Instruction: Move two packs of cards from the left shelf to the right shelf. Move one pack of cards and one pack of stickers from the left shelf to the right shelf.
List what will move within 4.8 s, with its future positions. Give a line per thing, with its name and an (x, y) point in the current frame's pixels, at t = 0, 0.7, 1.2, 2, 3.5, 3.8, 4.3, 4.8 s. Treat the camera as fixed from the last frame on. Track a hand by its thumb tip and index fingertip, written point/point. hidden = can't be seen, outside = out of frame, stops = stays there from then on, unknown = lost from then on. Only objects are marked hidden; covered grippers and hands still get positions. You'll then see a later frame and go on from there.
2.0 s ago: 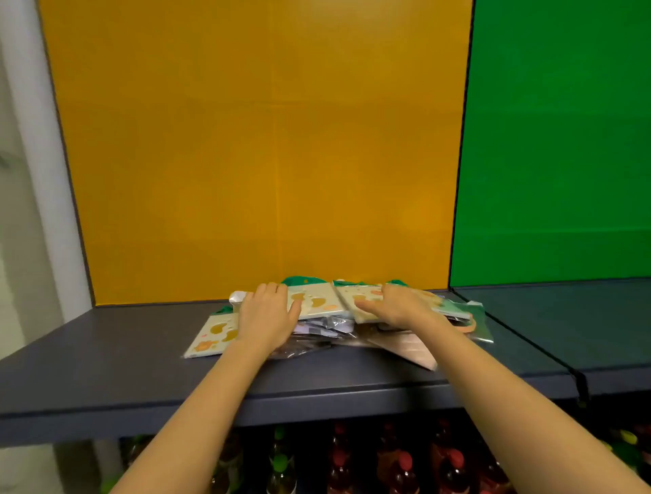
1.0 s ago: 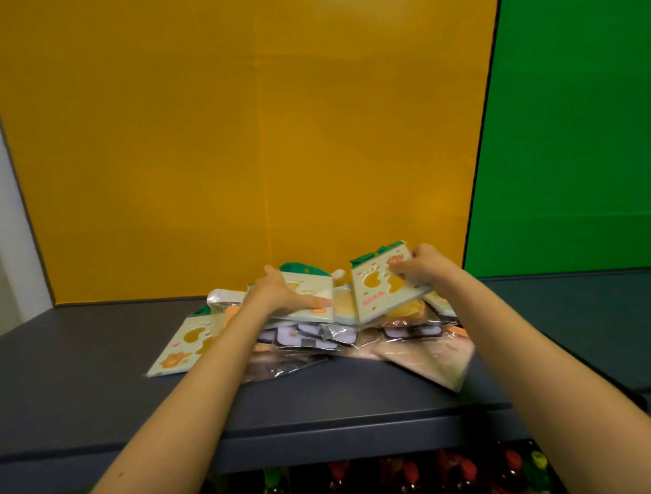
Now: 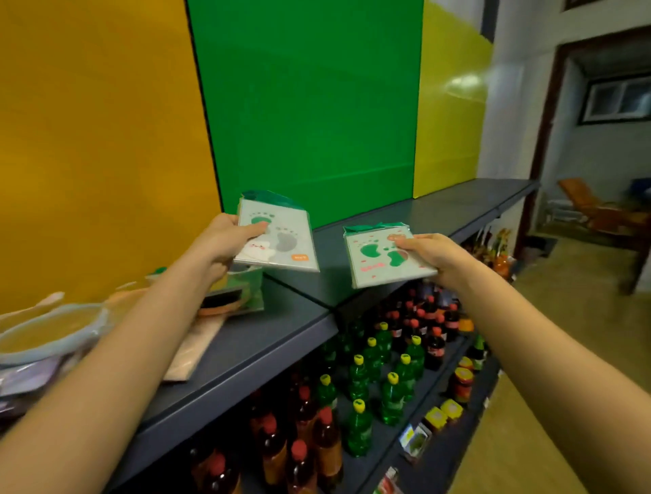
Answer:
white footprint card pack with green header: (276, 234) (435, 218) (440, 207) (438, 216) hidden hidden hidden hidden
pale footprint card pack with pink lettering: (384, 256) (521, 227) (513, 202) (456, 196) hidden hidden hidden hidden
pale footprint card pack with pink lettering: hidden hidden hidden hidden (232, 272) (232, 272) (218, 278) (195, 274)
left hand: (269, 225)/(266, 228) (437, 212)/(428, 216) (441, 201)/(430, 203) (433, 208)/(422, 206) (420, 279)/(403, 295) (387, 317)/(361, 335) (228, 311)/(183, 319) (142, 281)/(113, 289)
right hand: (393, 245)/(386, 244) (528, 220)/(523, 219) (518, 195)/(518, 196) (457, 189)/(451, 192) (389, 252)/(365, 250) (349, 280)/(322, 281) (228, 266)/(226, 271) (196, 279)/(200, 274)

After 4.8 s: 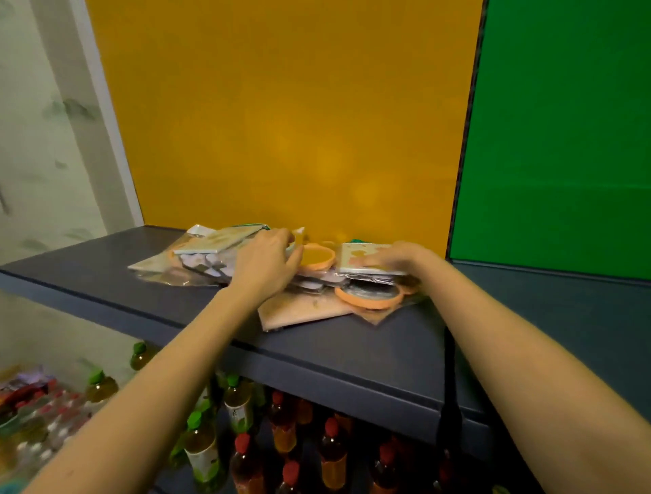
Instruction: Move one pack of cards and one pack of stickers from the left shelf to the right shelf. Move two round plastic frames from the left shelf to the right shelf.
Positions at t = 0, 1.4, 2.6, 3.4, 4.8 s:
pale footprint card pack with pink lettering: (368, 258) (495, 260) hidden outside hidden
lilac cartoon girl pack: hidden (397, 228) outside outside hidden
left hand: (301, 242)/(290, 239) (389, 217)/(376, 208) outside outside outside
right hand: (356, 262)/(382, 260) (514, 259)/(522, 265) unknown

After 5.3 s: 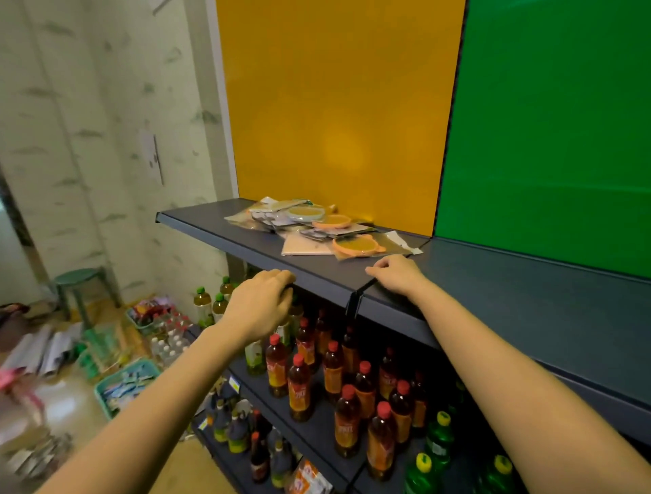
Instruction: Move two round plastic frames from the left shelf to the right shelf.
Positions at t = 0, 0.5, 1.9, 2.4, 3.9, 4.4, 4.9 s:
blue round frame in clear bag: (305, 212) (305, 212) (311, 210) (310, 206) outside outside hidden
orange round frame in clear bag: (357, 244) (357, 244) (357, 215) (365, 217) outside outside outside
left hand: (293, 285)/(296, 272) (300, 236)/(304, 230) (315, 212)/(308, 189) (308, 197)/(304, 186) outside outside (624, 285)/(611, 280)
right hand: (365, 268)/(371, 277) (357, 227)/(375, 234) (357, 214)/(384, 207) (370, 221)/(393, 215) outside outside outside

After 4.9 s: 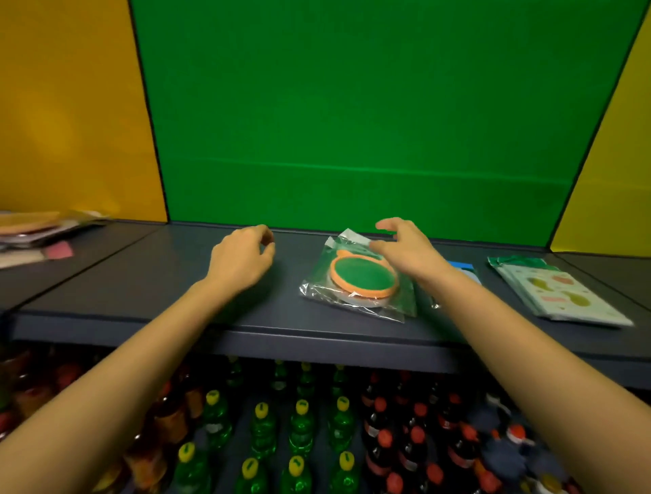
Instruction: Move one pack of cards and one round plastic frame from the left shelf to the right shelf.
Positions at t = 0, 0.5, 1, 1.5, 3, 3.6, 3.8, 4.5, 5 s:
orange round frame in clear bag: (25, 221) (25, 221) (25, 221) (25, 221) (27, 211) (23, 241) (53, 268) (260, 308) (356, 253)
Happy Day footprint card pack: outside outside outside outside outside outside outside (123, 245) (258, 222)
left hand: (272, 240)/(271, 237) (63, 284)/(52, 272) outside outside outside outside outside (160, 229)/(153, 230) (265, 211)/(265, 214)
right hand: (368, 242)/(376, 223) (173, 267)/(170, 246) outside outside/(16, 226) (27, 201)/(52, 205) (48, 226)/(43, 230) (79, 252)/(81, 256) (308, 298)/(293, 301) (388, 250)/(381, 249)

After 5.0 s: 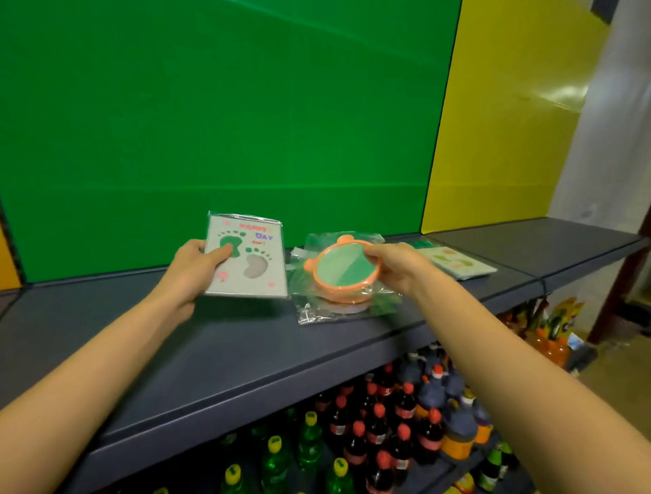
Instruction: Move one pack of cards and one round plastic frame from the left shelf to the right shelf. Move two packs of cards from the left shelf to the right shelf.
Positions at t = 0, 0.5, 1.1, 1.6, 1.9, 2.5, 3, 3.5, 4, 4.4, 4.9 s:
Happy Day footprint card pack: (246, 257) (264, 246) (436, 231) (450, 260) stops
left hand: (234, 243)/(227, 246) (247, 236)/(244, 237) (420, 230)/(425, 232) (443, 246)/(421, 240) (388, 245)/(365, 239) (4, 471)/outside unknown
right hand: (363, 257)/(362, 257) (345, 254)/(362, 259) (467, 240)/(462, 240) (482, 237)/(475, 237) (431, 237)/(420, 235) (187, 352)/(156, 331) outside outside outside outside outside

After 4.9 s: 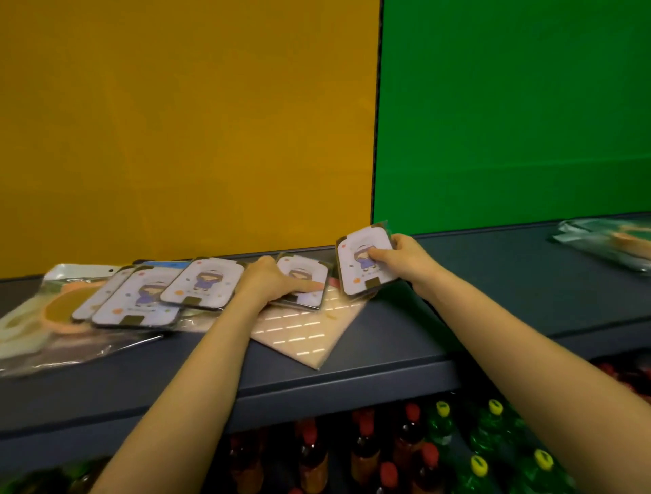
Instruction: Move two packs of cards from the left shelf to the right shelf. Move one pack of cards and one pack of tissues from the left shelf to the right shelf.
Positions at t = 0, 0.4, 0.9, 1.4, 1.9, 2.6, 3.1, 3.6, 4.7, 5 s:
lilac cartoon girl pack: (365, 260) (428, 259) (583, 250) outside outside outside outside outside hidden hidden
lilac cartoon girl pack: (301, 280) (302, 240) (465, 240) outside outside outside outside hidden hidden hidden
pink quilted tissue pack: (303, 328) (303, 328) (303, 328) (303, 328) (303, 328) (303, 328) (303, 328) (303, 328) (287, 306) (269, 302)
left hand: (320, 282)/(279, 275) (302, 233)/(299, 231) (454, 235)/(461, 234) outside outside outside outside outside (264, 436)/(232, 430) (212, 337)/(195, 333)
right hand: (367, 251)/(373, 247) (432, 248)/(436, 247) (587, 240)/(583, 236) outside outside outside outside outside/(644, 237) (343, 302)/(335, 285) (293, 292)/(314, 267)

